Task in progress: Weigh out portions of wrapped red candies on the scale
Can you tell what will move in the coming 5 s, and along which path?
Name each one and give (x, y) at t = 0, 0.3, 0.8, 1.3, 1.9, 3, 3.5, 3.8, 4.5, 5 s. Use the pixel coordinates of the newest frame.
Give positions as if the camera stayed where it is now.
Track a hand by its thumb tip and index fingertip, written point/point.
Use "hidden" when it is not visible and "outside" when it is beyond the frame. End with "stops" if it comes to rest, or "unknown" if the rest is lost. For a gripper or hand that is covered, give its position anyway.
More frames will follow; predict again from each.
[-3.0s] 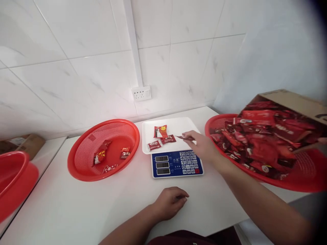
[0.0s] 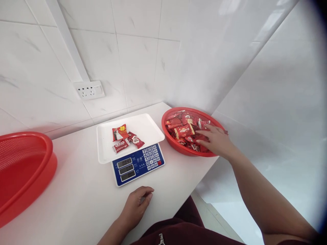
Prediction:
red plastic basket: (20, 174) (20, 174) (20, 174) (20, 174) (20, 174) outside (35, 172) stops
red candy with white lettering: (121, 146) (121, 146) (121, 146) (121, 146) (121, 146) (121, 146) (121, 146) (118, 144) (113, 142) (109, 140)
slim red and gold candy: hidden hidden hidden (144, 138) (124, 144) (124, 144) (124, 144) hidden hidden hidden
left hand: (151, 194)/(154, 192) (151, 194)/(154, 192) (151, 196)/(155, 193) (151, 198)/(155, 192) (151, 198)/(155, 193) (43, 184)/(29, 184) (99, 167)/(91, 158) (136, 150)/(131, 137) (128, 142)/(129, 136) (102, 132)/(108, 127)
right hand: (197, 139)/(196, 133) (185, 137)/(186, 134) (183, 141)/(178, 140) (143, 139)/(142, 139) (150, 145)/(148, 143) (153, 183)/(153, 188) stops

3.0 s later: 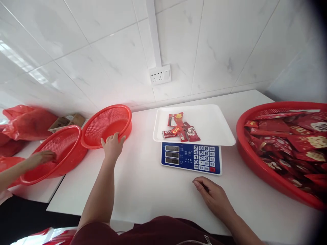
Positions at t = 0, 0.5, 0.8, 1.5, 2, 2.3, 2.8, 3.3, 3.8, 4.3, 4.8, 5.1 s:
red plastic basket: (107, 127) (121, 129) stops
red, yellow and white candy packet: (175, 119) (175, 119) (175, 119) (175, 119) (175, 119) (175, 119) (175, 119) (171, 116) (166, 116) (137, 130) stops
red candy with white lettering: (169, 134) (169, 134) (168, 131) (166, 126) (164, 122) (163, 131) (164, 129) (157, 129) (150, 128) (143, 128) stops
small dark red candy: (185, 127) (185, 127) (185, 127) (185, 127) (185, 127) (185, 127) (185, 127) (185, 127) (185, 127) (188, 124) (177, 119) (171, 116)
dark red packet with white emblem: (192, 133) (192, 133) (192, 133) (192, 133) (192, 133) (192, 133) (192, 133) (192, 133) (192, 133) (192, 133) (193, 135) (174, 125)
slim red and gold candy: (176, 131) (176, 131) hidden hidden hidden (134, 110) (128, 135) stops
left hand: (124, 136)/(120, 133) (152, 141)/(148, 131) (186, 140)/(185, 125) (180, 129)/(183, 124) (160, 113)/(166, 110) (135, 112)/(139, 108) (166, 131)/(164, 123) (175, 121)/(175, 111) (167, 116)/(169, 114) (191, 134)/(187, 120) (197, 135)/(199, 125) (171, 117)/(176, 110)

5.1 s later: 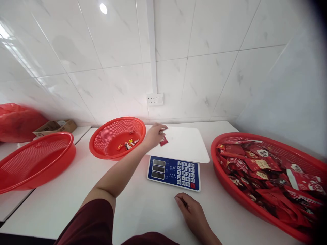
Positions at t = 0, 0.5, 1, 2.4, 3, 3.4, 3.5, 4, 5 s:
small dark red candy: (161, 133) (126, 142) stops
dark red packet with white emblem: (163, 141) (123, 135) stops
red candy with white dots: hidden hidden hidden (185, 163) (173, 141) stops
left hand: (162, 134)/(166, 129) (159, 155)/(159, 144) (170, 167)/(175, 167) (172, 158)/(171, 148) (162, 150)/(159, 137) (164, 152)/(162, 141) (164, 152)/(163, 141) (165, 153)/(165, 144) (164, 152)/(165, 147)
right hand: (177, 197)/(176, 204) (184, 195)/(181, 201) (244, 169)/(242, 164) (188, 165)/(186, 158) (262, 195)/(264, 172) (298, 198)/(280, 180) (301, 200)/(280, 180) (249, 183)/(241, 166) (282, 154)/(294, 145)

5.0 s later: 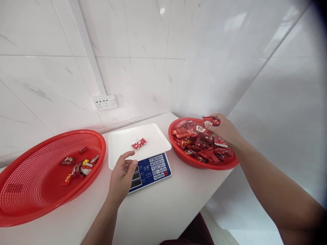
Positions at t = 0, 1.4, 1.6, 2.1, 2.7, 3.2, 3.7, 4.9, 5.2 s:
maroon candy with gold lettering: hidden (138, 164) (132, 158) (128, 155) stops
bright red candy with round white label: (211, 122) (157, 152) (161, 151) (159, 152) (155, 158) (168, 159) (180, 160) (86, 182) (73, 189)
dark red packet with white emblem: hidden (151, 161) (154, 159) (151, 163) (148, 173) (113, 165) (115, 177) (93, 204) (82, 208)
shiny red candy: hidden hidden hidden hidden hidden hidden hidden (160, 148) (137, 152)
left hand: (136, 160)/(134, 153) (145, 164)/(140, 152) (136, 164)/(126, 147) (146, 167)/(136, 149) (146, 163)/(145, 160) (107, 157)/(101, 149) (115, 161)/(111, 149) (79, 171)/(91, 172) (61, 175)/(77, 176)
right hand: (204, 127)/(206, 119) (153, 155)/(156, 147) (155, 154)/(159, 145) (154, 156)/(157, 147) (149, 162)/(145, 154) (148, 149)/(146, 143) (178, 160)/(176, 159) (162, 147)/(159, 140) (154, 149)/(151, 141)

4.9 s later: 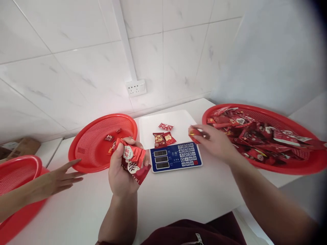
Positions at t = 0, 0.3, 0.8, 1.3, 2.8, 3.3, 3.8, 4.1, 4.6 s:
bright red candy with round white label: (131, 152) (122, 156) (127, 152) (126, 154) hidden hidden (106, 157) (101, 158) (109, 156)
dark red packet with white emblem: (137, 170) (130, 171) (134, 167) (133, 169) hidden hidden (122, 164) (119, 165) (124, 164)
shiny red candy: (195, 134) (168, 136) (168, 136) (168, 132) (171, 130) stops
left hand: (125, 142)/(134, 145) (113, 144)/(124, 146) (119, 140)/(129, 145) (117, 142)/(127, 147) unknown
right hand: (196, 134)/(192, 126) (186, 135)/(182, 127) (176, 155)/(171, 148) (162, 154)/(159, 146) (254, 145)/(250, 142) (233, 138)/(232, 141) (236, 131)/(237, 132) (228, 127)/(229, 127) (223, 140)/(226, 142)

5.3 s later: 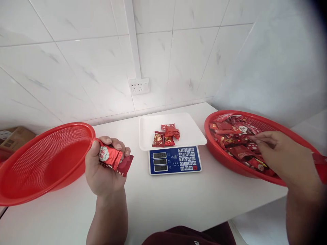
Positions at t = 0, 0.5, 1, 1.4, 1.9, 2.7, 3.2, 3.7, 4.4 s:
bright red candy with round white label: (109, 155) (116, 148) (120, 149) (121, 150) (114, 153) (124, 153) (165, 159) (186, 180) (208, 203)
dark red packet with white emblem: (123, 165) (127, 160) (130, 161) (132, 162) (126, 164) (135, 164) (173, 169) hidden hidden
flat red candy packet: hidden hidden hidden (232, 140) (178, 141) (182, 141) (182, 141) (182, 141) (191, 141)
left hand: (96, 140)/(108, 145) (103, 137)/(114, 139) (107, 135)/(118, 139) (107, 136)/(120, 140) (101, 139)/(113, 142) (110, 135)/(126, 144) (171, 154)/(176, 159) (215, 194)/(208, 169) (187, 143)/(191, 140)
right hand: (257, 142)/(252, 139) (242, 153)/(236, 150) (241, 148)/(236, 145) (238, 141)/(234, 137) (182, 144)/(178, 139) (182, 191)/(177, 188) (192, 183)/(177, 177) (197, 177)/(191, 182) (198, 183)/(188, 188)

